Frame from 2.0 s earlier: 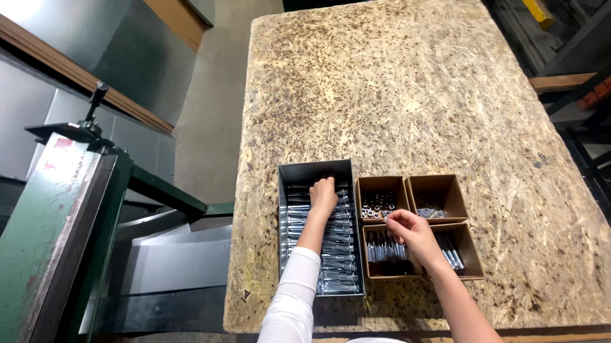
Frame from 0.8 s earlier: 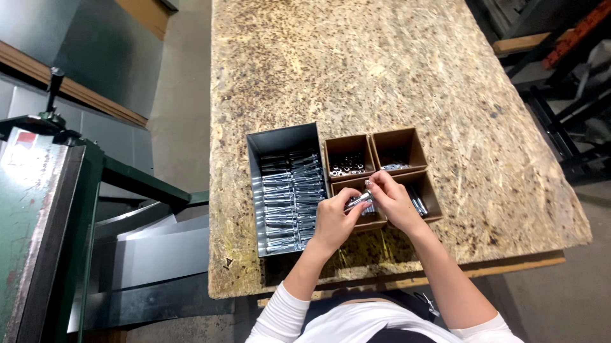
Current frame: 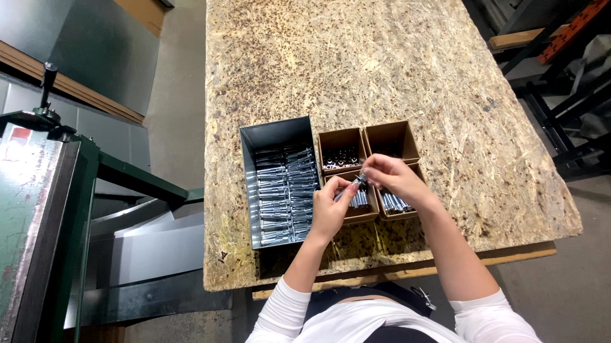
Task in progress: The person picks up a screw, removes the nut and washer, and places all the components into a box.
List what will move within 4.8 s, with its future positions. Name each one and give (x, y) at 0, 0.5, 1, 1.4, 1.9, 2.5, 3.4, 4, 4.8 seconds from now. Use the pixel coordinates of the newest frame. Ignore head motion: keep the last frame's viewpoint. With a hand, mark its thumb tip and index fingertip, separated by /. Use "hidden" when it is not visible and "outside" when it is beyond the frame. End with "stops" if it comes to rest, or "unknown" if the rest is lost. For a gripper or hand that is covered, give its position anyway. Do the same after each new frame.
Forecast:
silver anchor screw: (348, 188) (342, 177) (325, 166) (321, 155) (319, 154) (305, 164) (348, 155) (333, 159) (329, 169)
small hex nut: (364, 174) (353, 166) (333, 154) (326, 144) (323, 138) hidden hidden hidden hidden
small metal washer: hidden hidden hidden hidden hidden (310, 155) (353, 147) hidden hidden
left hand: (357, 185)/(355, 189) (348, 174)/(347, 180) (324, 158)/(330, 169) (319, 149)/(325, 161) (315, 150)/(322, 163) (303, 156)/(312, 169) (348, 150)/(351, 162) (331, 158)/(340, 163) (330, 174)/(329, 168)
right hand: (366, 173)/(361, 173) (355, 167)/(352, 165) (335, 153)/(333, 152) (325, 145)/(324, 143) (326, 139)/(321, 138) (342, 158)/(341, 158) (355, 149)/(347, 139) (375, 146)/(378, 140) (375, 140)/(371, 136)

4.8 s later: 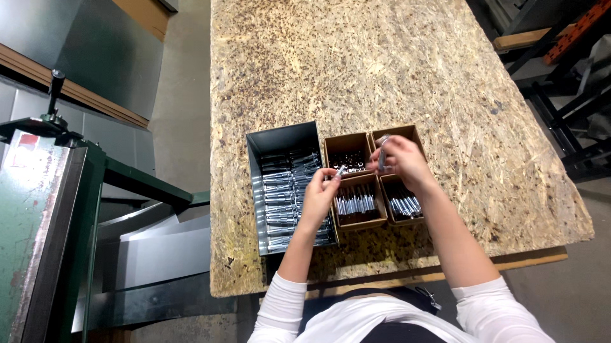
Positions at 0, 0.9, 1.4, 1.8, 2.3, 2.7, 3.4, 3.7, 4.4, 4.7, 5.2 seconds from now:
silver anchor screw: (337, 175) (327, 188) (398, 172) (411, 188) hidden hidden hidden hidden hidden hidden hidden
silver anchor sleeve: (382, 155) (355, 203) hidden hidden hidden hidden hidden hidden hidden hidden hidden
silver anchor screw: hidden hidden hidden hidden hidden hidden hidden hidden (328, 176) (353, 197) (360, 196)
left hand: (338, 180)/(337, 174) (332, 194)/(330, 186) (374, 200)/(380, 178) (350, 188)/(358, 183) (306, 187)/(313, 183) (288, 172)/(290, 166) (305, 165)/(308, 155) (308, 161)/(307, 153) (337, 184)/(334, 174) (359, 200)/(356, 193) (362, 197)/(367, 203)
right hand: (383, 145)/(379, 142) (354, 206)/(347, 193) (399, 167)/(395, 166) (411, 207)/(412, 197) (401, 191)/(399, 186) (369, 185)/(364, 180) (373, 163)/(366, 160) (372, 162)/(366, 160) (363, 187)/(357, 184) (362, 195)/(358, 196) (375, 195)/(369, 192)

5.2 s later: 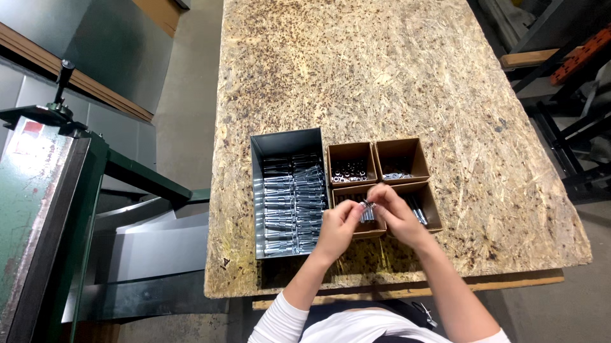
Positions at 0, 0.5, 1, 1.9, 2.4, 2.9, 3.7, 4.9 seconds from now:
silver anchor screw: (360, 208) (358, 205) (355, 202) (340, 176) (334, 166) (317, 172) (346, 172) (348, 186)
small hex nut: (369, 203) (371, 193) (367, 192) (350, 167) (342, 154) hidden hidden hidden
small metal washer: hidden hidden hidden hidden hidden (322, 163) (352, 167) hidden
left hand: (362, 208)/(366, 215) (364, 202)/(366, 206) (360, 197)/(364, 203) (339, 168)/(348, 181) (332, 158)/(342, 169) (314, 163)/(326, 173) (347, 169)/(350, 177) (352, 191)/(353, 175)
right hand: (374, 207)/(369, 203) (370, 190)/(366, 186) (366, 189)/(364, 190) (352, 167)/(348, 164) (342, 152)/(339, 151) (349, 179)/(347, 176) (353, 164)/(350, 159) (352, 180)/(347, 179)

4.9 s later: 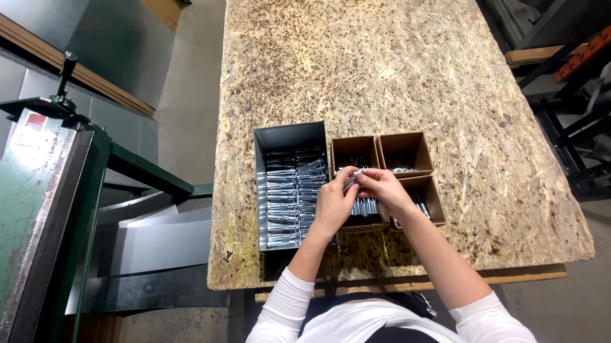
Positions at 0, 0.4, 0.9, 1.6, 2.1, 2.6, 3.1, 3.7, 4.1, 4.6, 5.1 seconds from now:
silver anchor screw: (351, 181) (333, 183) (329, 191) (370, 180) (409, 192) hidden hidden hidden hidden hidden hidden
silver anchor sleeve: hidden (368, 191) (362, 204) hidden hidden hidden hidden hidden hidden hidden hidden
silver anchor screw: hidden hidden hidden hidden hidden hidden hidden hidden (314, 162) (323, 163) (374, 208)
left hand: (356, 186)/(357, 170) (338, 187)/(337, 179) (334, 195)/(334, 188) (364, 199)/(371, 176) (350, 189)/(358, 184) (333, 188)/(342, 186) (284, 177)/(288, 172) (311, 171)/(315, 163) (313, 168)/(315, 163) (323, 169)/(324, 161) (373, 211)/(377, 203)
right hand: (356, 175)/(351, 174) (362, 193)/(361, 183) (361, 204)/(364, 186) (367, 183)/(362, 179) (411, 205)/(411, 200) (419, 201)/(418, 199) (357, 195)/(351, 190) (341, 178)/(337, 175) (351, 174)/(346, 171) (377, 186)/(372, 181) (383, 199)/(388, 224)

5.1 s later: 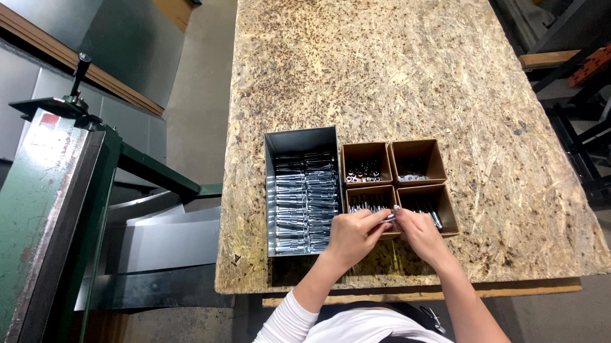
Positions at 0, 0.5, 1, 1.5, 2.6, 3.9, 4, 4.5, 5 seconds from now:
silver anchor screw: (387, 218) (381, 213) (382, 214) (381, 212) (358, 184) (367, 174) (368, 176) (371, 170) (366, 185)
small hex nut: (396, 213) (394, 206) (396, 206) (394, 204) (377, 155) hidden hidden hidden hidden
small metal washer: hidden hidden hidden hidden (364, 177) (402, 168) hidden hidden hidden
left hand: (386, 222)/(390, 214) (387, 215)/(387, 213) (388, 213)/(389, 212) (389, 212)/(387, 210) (355, 182)/(367, 188) (370, 174)/(369, 173) (372, 177)/(370, 177) (364, 174)/(371, 166) (367, 192)/(368, 179)
right hand: (396, 209)/(400, 235) (399, 211)/(389, 196) (402, 200)/(395, 198) (396, 203)/(394, 198) (379, 160)/(374, 154) (395, 174)/(401, 167) (402, 180)/(405, 173) (392, 166)/(382, 158) (404, 161)/(396, 160)

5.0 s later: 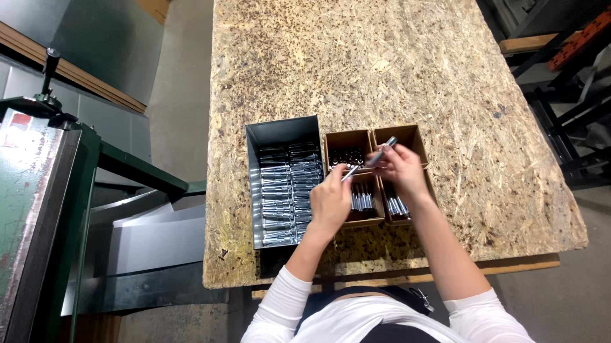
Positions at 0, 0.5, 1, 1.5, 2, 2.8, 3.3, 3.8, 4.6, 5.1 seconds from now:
silver anchor screw: (348, 174) (331, 179) (372, 175) (412, 179) hidden hidden hidden hidden hidden hidden
silver anchor sleeve: (381, 152) (356, 195) hidden hidden hidden hidden hidden hidden hidden hidden
left hand: (349, 181)/(349, 168) (330, 182)/(331, 178) (365, 191)/(371, 170) (330, 183)/(338, 178) (317, 188)/(326, 183) (281, 176)/(287, 172) (311, 172)/(312, 164) (314, 169)/(315, 161) (367, 215)/(366, 206) (377, 208)/(374, 210)
right hand: (385, 148)/(377, 147) (355, 186)/(363, 189) (369, 171)/(364, 165) (406, 197)/(408, 190) (420, 197)/(417, 195) (414, 196)/(414, 196) (377, 186)/(371, 180) (368, 182)/(364, 177) (376, 197)/(377, 218) (381, 195)/(377, 196)

